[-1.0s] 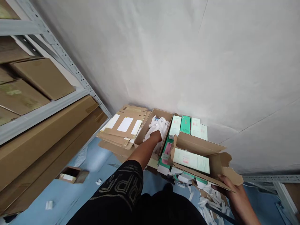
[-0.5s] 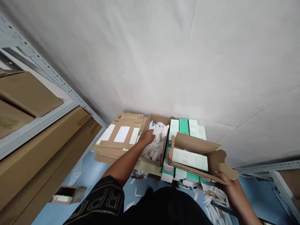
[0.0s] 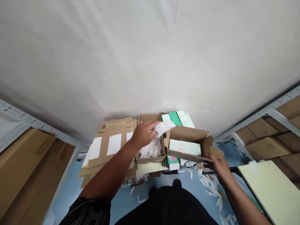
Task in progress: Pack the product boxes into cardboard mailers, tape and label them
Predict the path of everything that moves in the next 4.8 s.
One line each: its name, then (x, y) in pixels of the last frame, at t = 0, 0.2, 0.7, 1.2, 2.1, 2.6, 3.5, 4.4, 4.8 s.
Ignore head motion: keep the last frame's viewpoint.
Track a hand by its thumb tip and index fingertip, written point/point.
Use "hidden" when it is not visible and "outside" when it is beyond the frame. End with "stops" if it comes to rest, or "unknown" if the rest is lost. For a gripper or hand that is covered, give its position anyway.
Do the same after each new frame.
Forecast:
small brown cardboard mailer box: (189, 146) (196, 148) (259, 174) outside outside outside outside outside outside
pale green product box: (185, 148) (193, 153) (249, 175) outside outside outside hidden hidden hidden
piece of white packing paper: (164, 128) (193, 144) outside outside outside outside hidden hidden hidden
left hand: (157, 129)/(162, 124) (183, 144)/(193, 138) (236, 162)/(230, 148) unknown
right hand: (206, 155)/(207, 155) (211, 160)/(212, 161) (279, 201)/(272, 201) outside outside outside outside outside outside

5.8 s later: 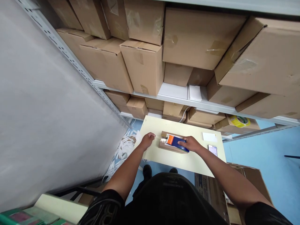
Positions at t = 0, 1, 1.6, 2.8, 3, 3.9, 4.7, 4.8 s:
small brown cardboard mailer box: (172, 143) (173, 143) (173, 143) (174, 141) (174, 141) (173, 141) (175, 136) (177, 136)
orange and blue tape dispenser: (177, 142) (176, 142) (176, 140) (197, 147) (198, 151) (195, 146) (197, 147) (195, 144)
left hand: (155, 136)/(155, 137) (159, 137)/(160, 137) (167, 149)/(166, 135) unknown
right hand: (178, 142)/(183, 146) (178, 141)/(180, 144) (177, 140)/(180, 144) (196, 141)/(196, 140) (196, 144)/(198, 150) (193, 153)/(196, 147) (186, 139)/(186, 142) (191, 143)/(192, 144)

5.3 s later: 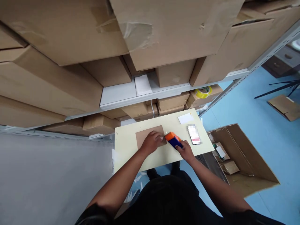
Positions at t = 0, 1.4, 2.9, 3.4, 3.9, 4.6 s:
orange and blue tape dispenser: (174, 141) (173, 158) (166, 162) (168, 133) (172, 160) hidden
left hand: (162, 138)/(163, 138) (169, 132)/(169, 129) (155, 152)/(147, 138) (153, 152)/(152, 141) (154, 150)/(153, 140) (156, 155)/(152, 142)
right hand: (177, 145)/(177, 144) (176, 151)/(172, 156) (170, 156)/(165, 162) (167, 127)/(168, 133) (175, 151)/(170, 156) unknown

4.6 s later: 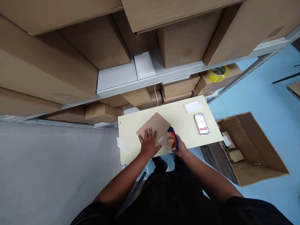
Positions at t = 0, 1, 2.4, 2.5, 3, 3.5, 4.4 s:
small brown cardboard mailer box: (155, 131) (150, 123) (154, 126) (154, 125) (152, 129) (150, 130) (151, 134)
orange and blue tape dispenser: hidden (174, 151) (176, 134) (179, 128) stops
left hand: (160, 144)/(156, 131) (160, 136)/(154, 123) (150, 130)/(141, 121) (148, 130)/(139, 121) (145, 136)/(143, 138) (145, 138)/(147, 140) (138, 136)/(139, 138)

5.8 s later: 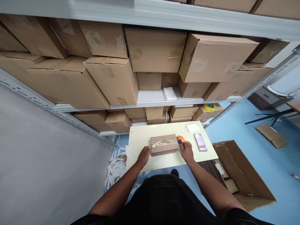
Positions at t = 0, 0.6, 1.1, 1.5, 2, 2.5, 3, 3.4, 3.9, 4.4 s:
orange and blue tape dispenser: (182, 141) (182, 124) (151, 95) stops
white label sheet: (193, 128) (193, 128) (193, 128) (193, 128) (193, 128) (193, 128) (193, 128) (193, 128) (191, 125) (186, 123)
left hand: (149, 147)/(150, 151) (141, 159)/(142, 162) (139, 164)/(140, 166) (133, 164)/(135, 165) (167, 141)/(168, 141) (192, 131)/(191, 131) (191, 129)/(191, 128) (191, 127)/(191, 129) (189, 126)/(189, 125) (186, 120)/(185, 123)
right hand: (180, 145)/(180, 145) (185, 130)/(185, 130) (156, 98)/(157, 98) (158, 106)/(158, 101) (187, 151)/(186, 154) (200, 146)/(198, 148) (206, 142)/(204, 145) (204, 140)/(202, 143) (201, 133)/(199, 134) (191, 128)/(188, 124)

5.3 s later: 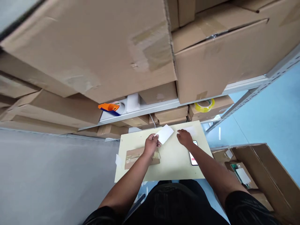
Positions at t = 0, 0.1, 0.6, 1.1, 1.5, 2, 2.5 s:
white label sheet: (165, 134) (161, 131) (144, 151) (115, 179) (119, 178) (122, 174) (124, 179)
left hand: (159, 134)/(158, 138) (156, 135)/(156, 137) (127, 170)/(133, 169) (78, 180)/(85, 180) (81, 181)/(89, 181) (89, 182)/(96, 184) (92, 188)/(98, 188)
right hand: (178, 135)/(176, 132) (174, 136)/(171, 136) (133, 153)/(138, 148) (96, 183)/(105, 174) (102, 182)/(110, 175) (112, 184)/(94, 188) (117, 188)/(97, 191)

